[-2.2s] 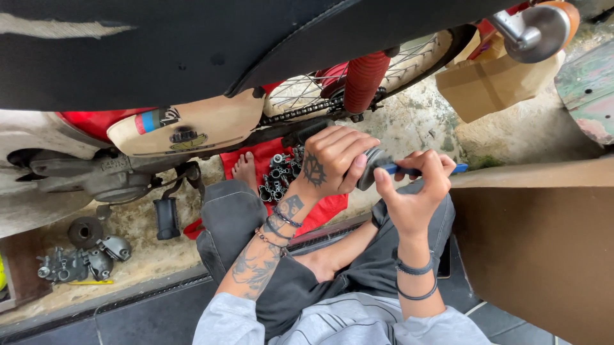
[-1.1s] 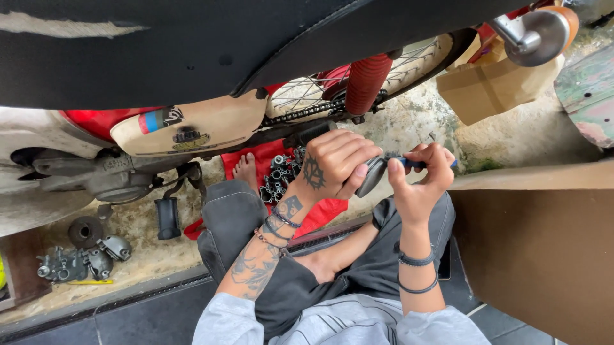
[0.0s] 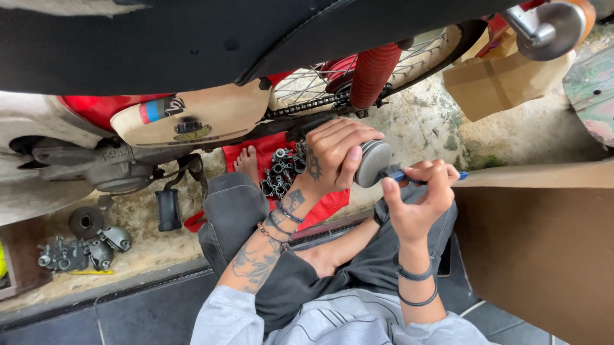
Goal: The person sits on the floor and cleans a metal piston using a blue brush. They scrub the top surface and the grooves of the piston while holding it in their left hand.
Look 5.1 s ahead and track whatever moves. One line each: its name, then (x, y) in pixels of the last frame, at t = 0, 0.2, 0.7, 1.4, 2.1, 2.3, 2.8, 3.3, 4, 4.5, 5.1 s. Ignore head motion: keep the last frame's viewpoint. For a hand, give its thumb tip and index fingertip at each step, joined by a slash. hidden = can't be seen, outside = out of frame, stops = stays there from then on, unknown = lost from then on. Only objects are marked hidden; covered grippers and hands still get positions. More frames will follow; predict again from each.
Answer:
silver metal piston: (367, 163) (365, 164) (366, 166) (360, 157) (351, 152) (354, 156) (348, 151) (349, 152) (354, 154) (349, 143) (354, 156)
blue brush: (424, 175) (413, 181) (409, 175) (390, 181) (369, 192) (381, 177) (371, 181) (365, 192) (380, 179) (391, 188) (403, 174)
left hand: (355, 150)/(382, 136) (352, 153)/(378, 138) (344, 135)/(382, 146) (356, 110)/(379, 129) (346, 114)/(362, 117) (352, 119)/(368, 122) (340, 114)/(362, 118) (349, 116)/(366, 119) (350, 117)/(369, 119) (345, 106)/(365, 109) (362, 117)/(376, 119)
right hand: (380, 185)/(402, 180) (370, 192)/(394, 184) (395, 168)/(406, 171) (378, 176)/(387, 171) (372, 185)/(369, 197) (389, 170)/(385, 182) (379, 175)/(375, 186) (370, 187)/(368, 197) (388, 174)/(383, 184) (390, 182)/(388, 180) (352, 198)/(379, 176)

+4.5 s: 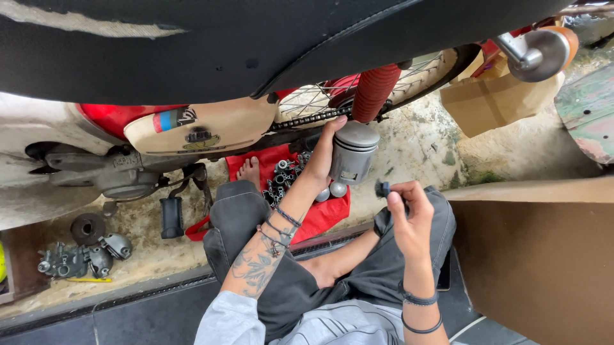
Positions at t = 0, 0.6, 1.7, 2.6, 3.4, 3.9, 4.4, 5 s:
silver metal piston: (353, 153) (359, 165) (362, 170) (357, 164) (359, 166) (365, 153) (361, 157) (360, 149)
blue brush: (393, 197) (405, 183) (421, 179) (413, 177) (416, 175) (409, 177) (423, 168) (404, 176)
left hand: (351, 118)/(369, 121) (367, 128)/(380, 131) (372, 138)/(378, 139) (362, 130)/(377, 130) (366, 132)/(377, 131) (365, 130)/(372, 121) (373, 150)/(370, 134) (372, 148)/(359, 124)
right hand: (393, 191)/(391, 190) (357, 205)/(382, 185) (373, 193)/(397, 181) (369, 191)/(392, 179) (374, 189)/(396, 176) (361, 187)/(386, 178) (380, 177)/(401, 167) (349, 192)/(374, 179)

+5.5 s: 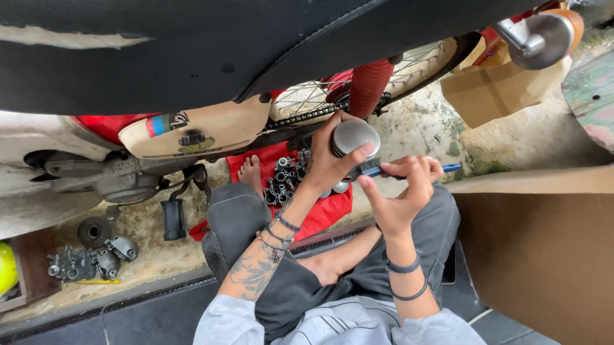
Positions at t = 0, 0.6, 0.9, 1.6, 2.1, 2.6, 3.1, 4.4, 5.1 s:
silver metal piston: (356, 148) (350, 142) (347, 147) (349, 147) (353, 149) (355, 152) (354, 151) (348, 161) (351, 167)
blue brush: (407, 170) (395, 177) (397, 172) (390, 179) (409, 170) (405, 172) (403, 172) (393, 184) (390, 187)
left hand: (373, 150)/(363, 127) (355, 140)/(350, 115) (340, 131)/(362, 115) (335, 119)/(362, 113) (340, 124)/(366, 123) (345, 128)/(369, 127) (344, 125)/(371, 126) (338, 120)/(386, 136) (346, 123)/(392, 149)
right hand: (358, 177)/(384, 169) (350, 181)/(374, 176) (355, 182)/(377, 173) (338, 189)/(364, 182) (357, 178)/(384, 170) (352, 185)/(379, 174) (354, 187)/(379, 174) (366, 194)/(381, 183) (373, 196)/(384, 183)

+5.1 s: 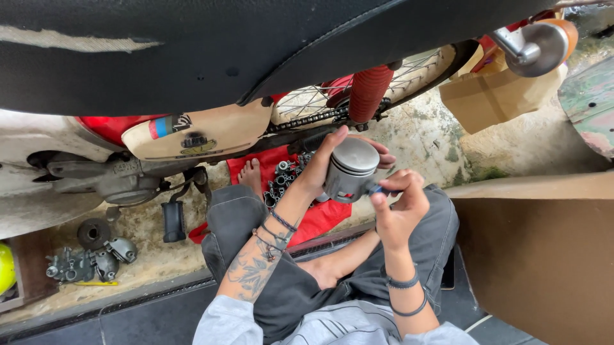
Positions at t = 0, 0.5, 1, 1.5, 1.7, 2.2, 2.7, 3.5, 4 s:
silver metal piston: (350, 169) (349, 168) (356, 162) (357, 161) (357, 158) (359, 161) (355, 157) (358, 143) (345, 145)
blue brush: (390, 189) (382, 198) (410, 177) (419, 176) (404, 182) (418, 177) (395, 186) (397, 181) (392, 195)
left hand: (346, 126)/(391, 151) (344, 127)/(388, 148) (352, 134)/(377, 137) (349, 134)/(375, 138) (346, 133)/(370, 134) (350, 135)/(374, 140) (340, 130)/(369, 134) (346, 117)/(372, 117) (330, 124)/(362, 122)
right hand: (372, 198)/(383, 185) (365, 204)/(375, 195) (370, 187)/(393, 177) (372, 184)/(396, 174) (349, 196)/(376, 182) (370, 184)/(395, 174) (339, 200)/(365, 188) (405, 181)/(401, 172) (399, 199)/(394, 191)

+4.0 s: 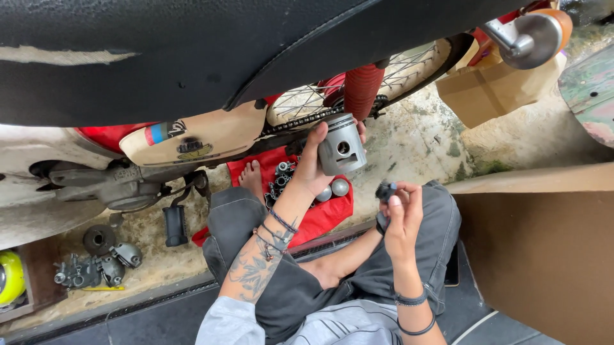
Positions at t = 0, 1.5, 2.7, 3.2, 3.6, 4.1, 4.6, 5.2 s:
silver metal piston: (342, 145) (355, 161) (353, 165) (351, 142) (350, 148) (349, 152) (354, 146) (352, 143)
blue brush: (390, 194) (410, 171) (421, 169) (401, 174) (395, 179) (396, 179) (409, 174) (405, 175)
left hand: (325, 125)/(358, 121) (364, 152)/(379, 141) (358, 153)/(373, 147) (347, 127)/(347, 118) (351, 135)/(353, 124) (348, 137)/(355, 130) (349, 135)/(349, 117) (351, 142)/(354, 117)
right hand: (398, 197)/(393, 189) (368, 182)/(385, 166) (373, 180)/(398, 171) (347, 179)/(373, 179) (342, 191)/(369, 188) (345, 190)/(372, 185) (358, 178)/(384, 175) (353, 185)/(378, 181)

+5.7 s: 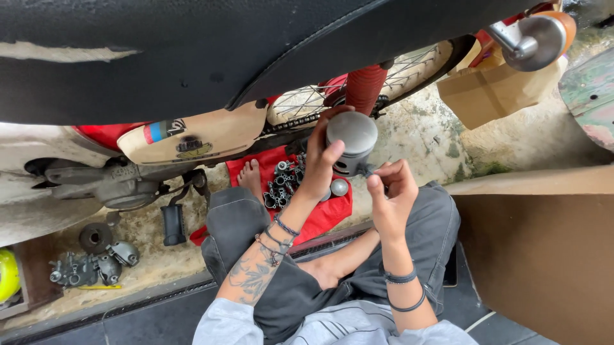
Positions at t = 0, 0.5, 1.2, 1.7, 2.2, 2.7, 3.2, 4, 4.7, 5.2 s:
silver metal piston: (351, 142) (352, 149) (347, 148) (348, 148) (344, 149) (346, 145) (346, 146) (347, 145) (351, 155) (359, 167)
blue brush: (378, 175) (374, 185) (366, 189) (369, 186) (362, 190) (357, 191) (367, 184) (367, 182) (397, 172) (440, 186)
left hand: (341, 141)/(350, 109) (357, 159)/(357, 120) (354, 160)/(350, 121) (355, 161)/(348, 122) (351, 160)/(346, 122) (357, 158)/(343, 121) (361, 155)/(359, 123) (357, 152)/(355, 118) (353, 147)/(367, 128) (355, 152)/(381, 137)
right hand: (372, 175)/(378, 175) (387, 174)/(380, 176) (378, 176)/(374, 185) (384, 173)/(378, 185) (375, 178)/(369, 190) (368, 178)/(365, 193) (379, 173)/(376, 190) (374, 172)/(376, 187) (377, 167)/(399, 163) (397, 193)/(416, 177)

